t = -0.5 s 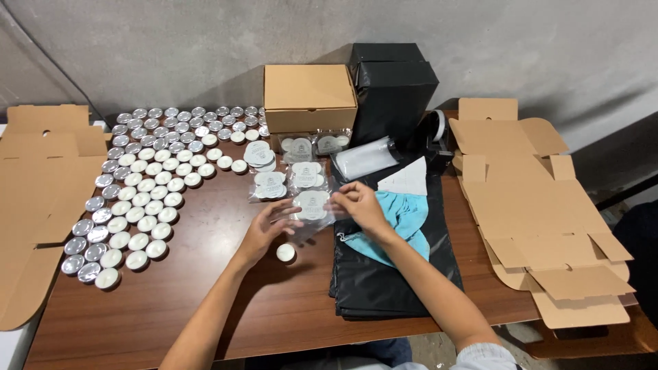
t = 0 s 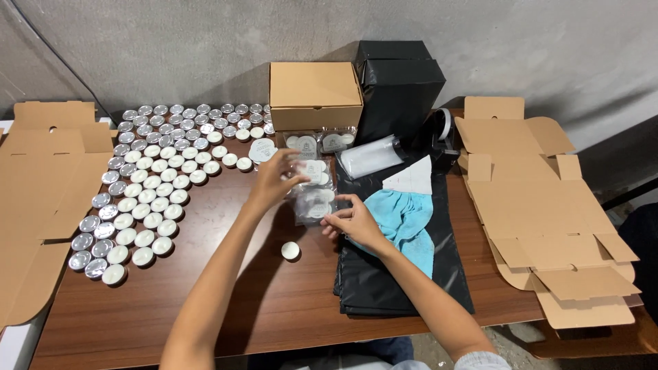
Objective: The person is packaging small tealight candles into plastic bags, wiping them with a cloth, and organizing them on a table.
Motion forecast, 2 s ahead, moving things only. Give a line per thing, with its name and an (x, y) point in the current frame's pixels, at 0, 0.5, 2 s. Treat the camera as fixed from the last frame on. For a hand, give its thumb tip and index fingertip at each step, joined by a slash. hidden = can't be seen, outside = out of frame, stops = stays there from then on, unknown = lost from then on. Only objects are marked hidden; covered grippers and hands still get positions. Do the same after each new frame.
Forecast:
left hand: (309, 181)/(301, 153) (312, 218)/(306, 199) (305, 211)/(305, 207)
right hand: (324, 218)/(334, 198) (333, 219)/(343, 205) (321, 224)/(319, 216)

